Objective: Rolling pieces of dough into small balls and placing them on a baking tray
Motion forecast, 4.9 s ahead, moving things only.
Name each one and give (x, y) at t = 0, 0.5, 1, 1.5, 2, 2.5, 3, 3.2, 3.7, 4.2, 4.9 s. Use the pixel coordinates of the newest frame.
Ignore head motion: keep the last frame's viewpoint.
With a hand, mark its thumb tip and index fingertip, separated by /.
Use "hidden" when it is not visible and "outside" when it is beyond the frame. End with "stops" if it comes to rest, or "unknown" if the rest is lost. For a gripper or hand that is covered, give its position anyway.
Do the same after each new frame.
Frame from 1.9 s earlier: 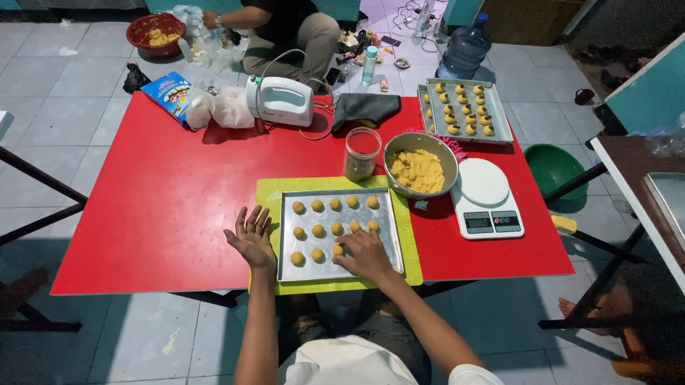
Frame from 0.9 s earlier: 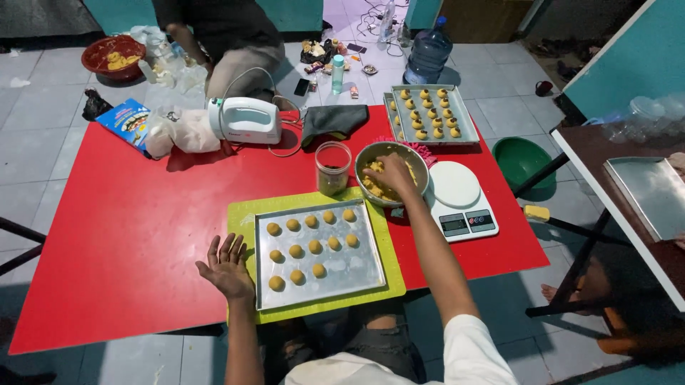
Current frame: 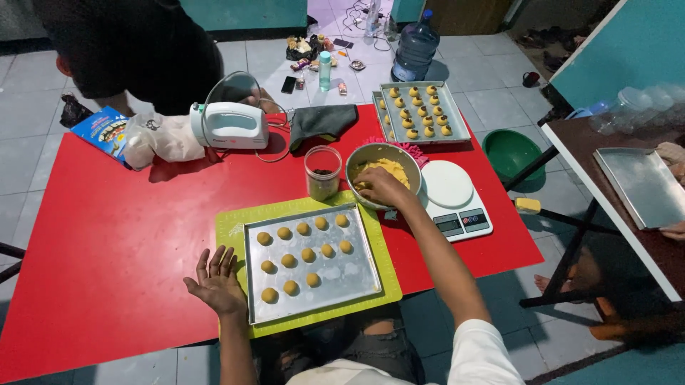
small piece of yellow dough: hidden hidden hidden (377, 169) (441, 170) (452, 183) stops
left hand: (183, 280)/(207, 251) (183, 282)/(205, 252) (184, 280)/(206, 252) (185, 279)/(207, 252) (183, 281)/(206, 253) (186, 279)/(207, 253) (205, 261)/(208, 251) stops
right hand: (361, 193)/(354, 184) (365, 183)/(365, 174) (378, 180)/(373, 172) (373, 174)/(370, 164) (444, 169)/(441, 162) (464, 190)/(455, 177) (399, 233)/(395, 229) (400, 232)/(396, 228) (399, 229)/(397, 224) (397, 230)/(396, 223) (448, 191)/(452, 171)

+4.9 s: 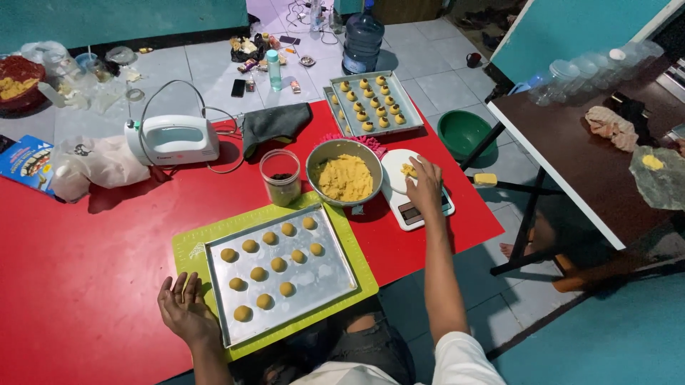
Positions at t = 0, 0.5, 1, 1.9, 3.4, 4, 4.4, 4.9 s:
small piece of yellow dough: (409, 170) (406, 165) (404, 169) (256, 275) (301, 267) (300, 265) (304, 273) (284, 280)
left hand: (166, 291)/(170, 280) (167, 290)/(170, 280) (166, 291)/(169, 281) (235, 247)/(258, 230) (219, 282)/(234, 214) (249, 288)/(279, 224) (266, 258)/(283, 220) (232, 267)/(260, 210)
right hand: (409, 178)/(410, 159) (411, 169)/(401, 158) (404, 170)/(398, 160) (254, 279)/(243, 249) (309, 236)/(307, 227) (290, 265)/(279, 225) (324, 258)/(298, 192) (300, 296)/(290, 236)

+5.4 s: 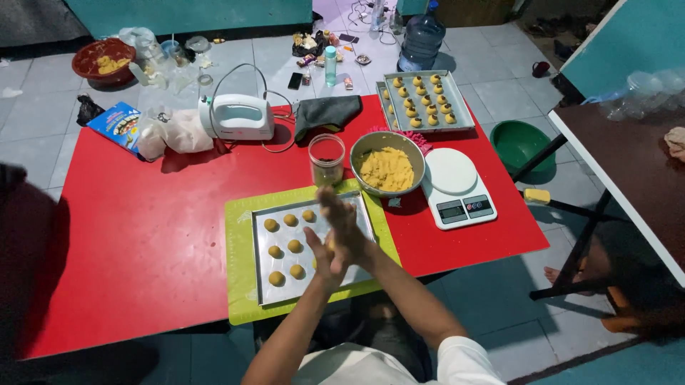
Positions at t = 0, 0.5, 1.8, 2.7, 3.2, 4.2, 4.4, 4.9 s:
small piece of yellow dough: (331, 244) (323, 235) (330, 239) (309, 244) (325, 239) (326, 237) (312, 240) (326, 232)
left hand: (291, 229)/(338, 200) (288, 232)/(314, 190) (307, 235)/(317, 201) (285, 229)/(293, 197) (307, 239)/(316, 204) (281, 228)/(293, 192) (294, 229)/(306, 193) (302, 235)/(312, 196)
right hand: (341, 278)/(321, 204) (325, 242)/(326, 184) (340, 212)/(337, 170) (315, 245)/(309, 205) (327, 215)/(325, 178) (337, 210)/(324, 177) (325, 220)/(312, 186) (333, 207)/(327, 172)

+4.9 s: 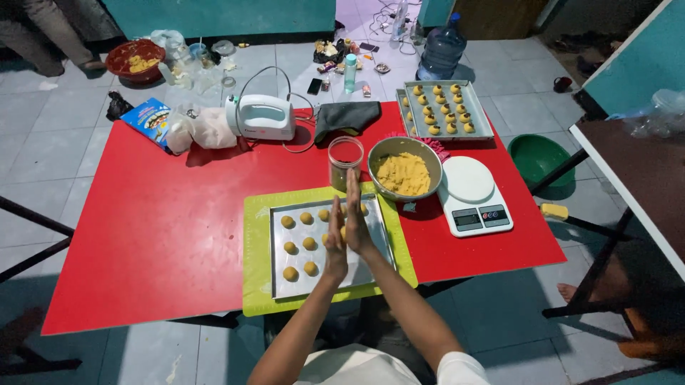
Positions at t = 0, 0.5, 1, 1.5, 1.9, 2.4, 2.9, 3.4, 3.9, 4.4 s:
small piece of yellow dough: (344, 232) (329, 241) (344, 237) (332, 241) (330, 237) (349, 233) (326, 242) (343, 236) (329, 241) (347, 235)
left hand: (320, 234)/(331, 198) (318, 225)/(315, 193) (327, 236)/(335, 198) (337, 233)/(340, 201) (322, 226)/(332, 190) (317, 233)/(328, 198) (294, 225)/(307, 191) (318, 235)/(327, 196) (315, 236)/(327, 194) (331, 236)/(338, 203)
right hand: (354, 207)/(348, 174) (353, 207)/(350, 176) (351, 215)/(345, 181) (343, 229)/(340, 193) (344, 228)/(335, 196) (357, 214)/(353, 179) (335, 248)/(330, 202) (353, 219)/(351, 184) (340, 243)/(334, 199) (356, 215)/(357, 178)

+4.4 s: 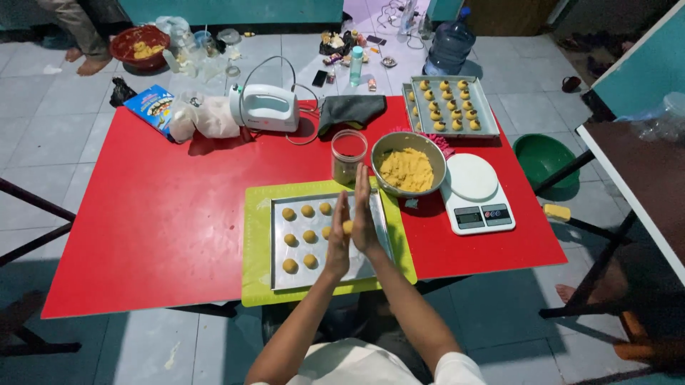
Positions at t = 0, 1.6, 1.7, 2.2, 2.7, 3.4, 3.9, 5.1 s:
small piece of yellow dough: (348, 228) (333, 235) (345, 231) (336, 236) (339, 232) (337, 231) (343, 227) (334, 235)
left hand: (331, 227)/(339, 195) (302, 230)/(317, 187) (315, 234)/(330, 191) (322, 233)/(335, 191) (316, 222)/(324, 192) (312, 220)/(323, 187) (313, 230)/(328, 188) (306, 220)/(319, 184)
right hand: (357, 208)/(360, 171) (356, 229)/(344, 195) (355, 216)/(347, 185) (358, 214)/(351, 184) (341, 209)/(348, 181) (346, 217)/(354, 182) (358, 206)/(362, 168) (350, 248)/(341, 193)

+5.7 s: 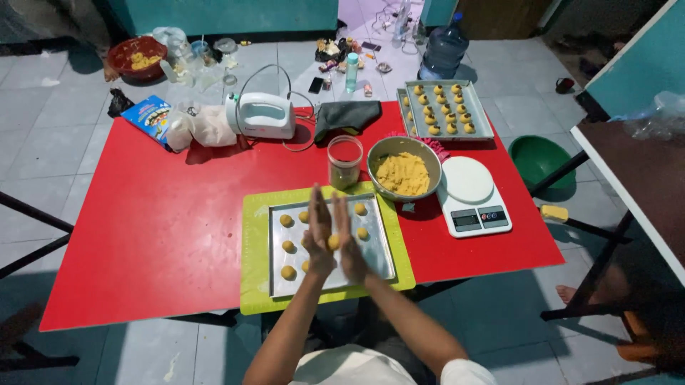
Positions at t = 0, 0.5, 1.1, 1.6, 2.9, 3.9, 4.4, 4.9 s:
left hand: (316, 234)/(326, 194) (332, 240)/(324, 194) (303, 226)/(312, 190) (322, 232)/(330, 196) (325, 231)/(331, 196) (317, 236)/(324, 193) (299, 228)/(306, 190) (305, 228)/(316, 190)
right hand: (351, 239)/(345, 189) (364, 216)/(359, 170) (337, 247)/(328, 197) (356, 225)/(353, 178) unknown

